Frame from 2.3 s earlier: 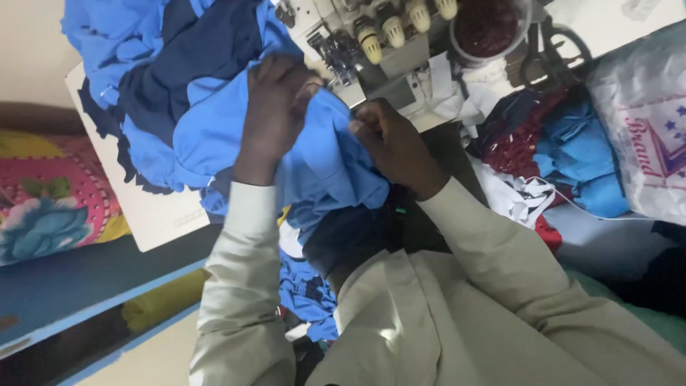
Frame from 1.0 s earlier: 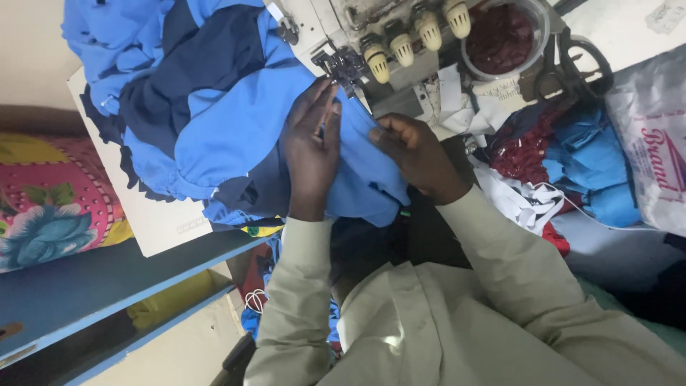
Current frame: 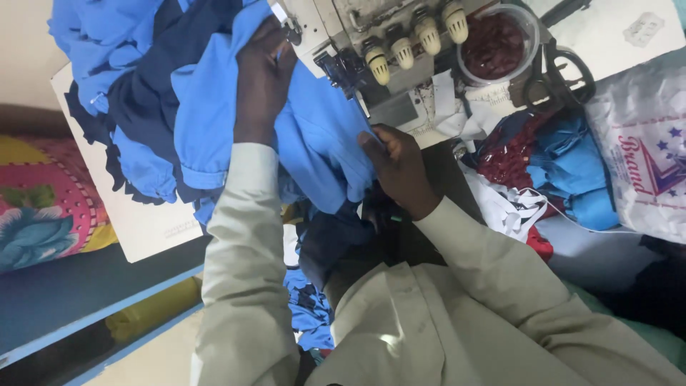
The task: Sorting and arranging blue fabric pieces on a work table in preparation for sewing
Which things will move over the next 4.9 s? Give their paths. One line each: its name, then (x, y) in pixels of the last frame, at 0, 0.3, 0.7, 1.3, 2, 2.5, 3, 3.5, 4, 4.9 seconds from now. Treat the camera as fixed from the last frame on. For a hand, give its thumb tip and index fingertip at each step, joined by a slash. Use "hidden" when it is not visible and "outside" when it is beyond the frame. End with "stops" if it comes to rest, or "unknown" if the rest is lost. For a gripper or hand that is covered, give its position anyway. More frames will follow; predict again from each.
light blue and navy garment: (295, 134) (290, 123) (266, 113) (254, 125) (277, 153) (270, 150) (251, 158) (253, 146) (262, 143) (251, 131)
left hand: (299, 34)/(297, 57) (283, 15)/outside (363, 136)/(360, 116) (338, 105)/(327, 78) (210, 158)/(227, 155) (274, 180)/(272, 180) (148, 138)/(139, 179) (147, 121)/(147, 148) (189, 101)/(183, 96) (355, 163)/(364, 165)
right hand: (360, 135)/(369, 155) (354, 143)/(364, 159) (365, 145)/(369, 164) (357, 141)/(356, 137) (379, 190)/(375, 178) (310, 187)/(309, 182) (409, 182)/(385, 184) (315, 247)/(308, 235) (342, 187)/(346, 160) (336, 175)/(346, 161)

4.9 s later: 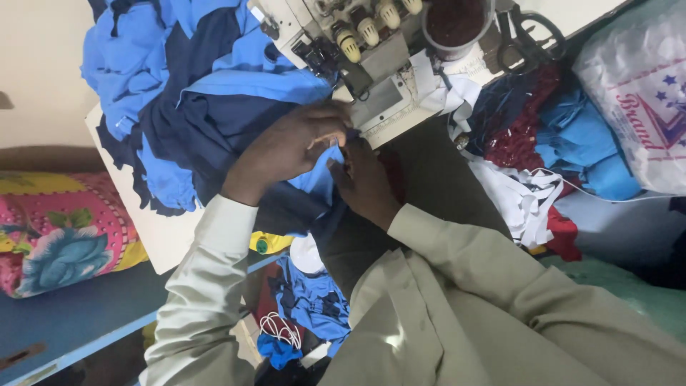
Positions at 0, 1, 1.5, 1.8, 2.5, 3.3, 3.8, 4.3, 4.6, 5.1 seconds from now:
light blue and navy garment: (247, 123) (250, 111) (256, 124) (262, 121) (259, 122) (256, 118) (254, 128) (263, 135) (272, 119) (271, 126)
left hand: (339, 140)/(348, 140) (333, 119)/(340, 117) (338, 96)/(327, 94) (355, 118)/(344, 100) (345, 104)/(341, 90) (329, 128)/(325, 115) (321, 215)/(315, 199) (343, 228)/(353, 204) (313, 129)/(279, 120) (243, 144)/(237, 121)
right hand: (329, 161)/(338, 148) (352, 157)/(353, 163) (345, 132)/(346, 129) (347, 126)/(343, 132) (350, 121)/(346, 129) (352, 134)/(357, 133) (331, 147)/(335, 145) (352, 155)/(359, 156) (368, 139)/(366, 147) (338, 159)/(339, 158)

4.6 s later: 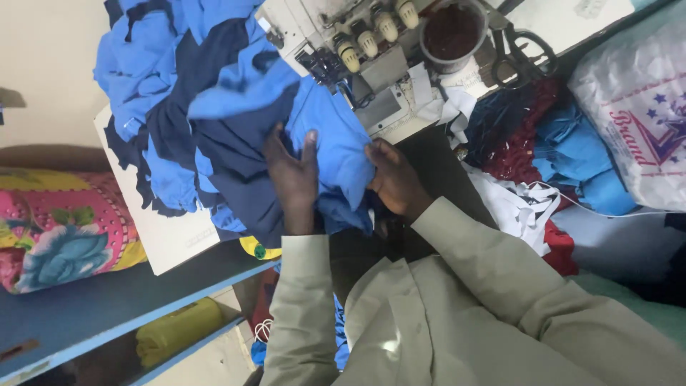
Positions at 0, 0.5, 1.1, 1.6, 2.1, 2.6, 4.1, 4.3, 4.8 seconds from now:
light blue and navy garment: (273, 123) (273, 130) (259, 121) (252, 120) (245, 124) (261, 136) (212, 175) (219, 181) (216, 203)
left hand: (313, 135)/(280, 124) (244, 146)/(239, 124) (328, 109)/(322, 86) (313, 105)/(309, 90) (319, 100)/(308, 83) (341, 134)/(331, 152) (159, 173)/(166, 168) (197, 215)/(192, 199) (155, 239)/(156, 230)
right hand: (366, 145)/(363, 153) (336, 164)/(337, 163) (355, 136)/(354, 143) (341, 128)/(347, 137) (326, 139)/(326, 137) (360, 112)/(357, 115) (240, 160)/(224, 151) (241, 149)/(227, 140) (239, 158)/(243, 156)

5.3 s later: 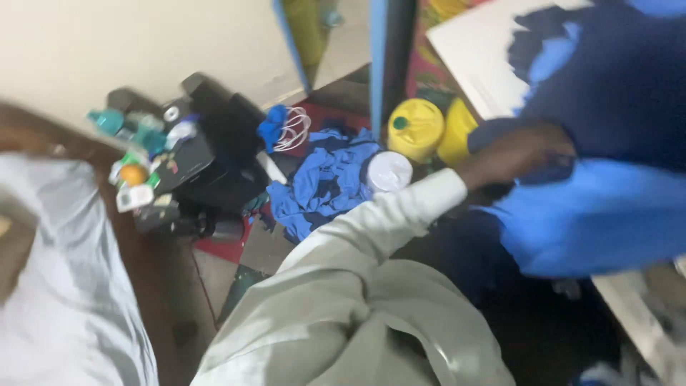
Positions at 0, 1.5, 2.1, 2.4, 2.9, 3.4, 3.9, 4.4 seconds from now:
light blue and navy garment: (600, 150) outside (669, 190) (668, 205) (673, 206) (683, 194) outside outside
left hand: (561, 158)/(572, 153) outside (677, 227)/outside outside outside outside outside outside
right hand: (648, 99)/(646, 102) outside (656, 275)/(662, 260) (657, 279)/(660, 261) outside/(678, 241) (673, 269)/(662, 270) outside/(679, 272) (683, 273)/(668, 273)

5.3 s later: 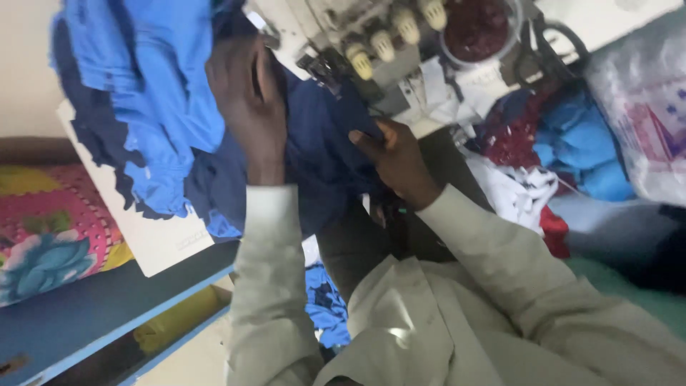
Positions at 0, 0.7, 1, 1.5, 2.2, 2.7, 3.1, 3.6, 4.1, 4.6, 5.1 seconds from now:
light blue and navy garment: (236, 123) (224, 123) (238, 127) (246, 138) (217, 172) (246, 172) (115, 218) (224, 158) (232, 143) (237, 133) (232, 136)
left hand: (260, 54)/(258, 41) (307, 100)/(290, 81) (321, 146)/(322, 157) (244, 146)/(211, 143) (178, 189)/(180, 186) (192, 204)/(197, 202) outside (318, 111)/(310, 103) (330, 126)/(326, 110) (328, 111)/(325, 95) (326, 108)/(323, 87)
right hand: (350, 131)/(352, 136) (311, 142)/(314, 162) (318, 142)/(328, 138) (381, 128)/(388, 124) (191, 138)/(205, 125) (186, 135)/(212, 136) (132, 266)/(136, 237) (368, 198)/(373, 186) (341, 147)/(348, 154) (366, 139)/(366, 138) (367, 122)/(369, 123)

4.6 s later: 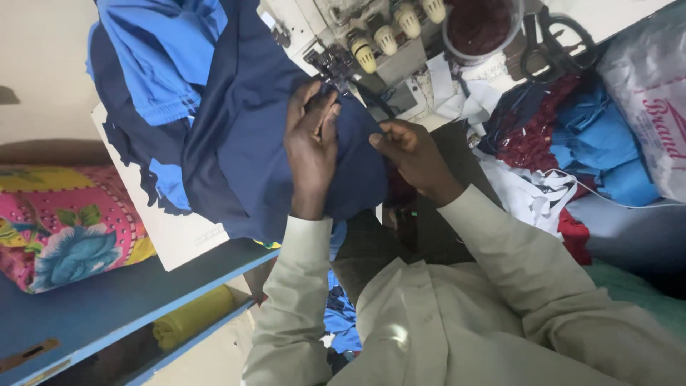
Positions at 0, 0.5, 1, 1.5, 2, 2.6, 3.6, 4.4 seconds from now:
light blue and navy garment: (252, 129) (247, 132) (245, 127) (232, 113) (244, 110) (239, 116) (258, 163) (264, 165)
left hand: (336, 108)/(334, 93) (335, 105)/(332, 85) (315, 84)/(317, 67) (270, 32)/(270, 8) (358, 127)/(358, 109) (320, 137)/(318, 143) (255, 260)/(245, 238) (248, 170)/(227, 170)
right hand: (374, 137)/(374, 137) (375, 120)/(377, 122) (368, 125)/(372, 124) (365, 126)/(371, 138) (368, 121)/(371, 121) (338, 140)/(341, 130) (370, 242)/(369, 245) (329, 194)/(325, 171)

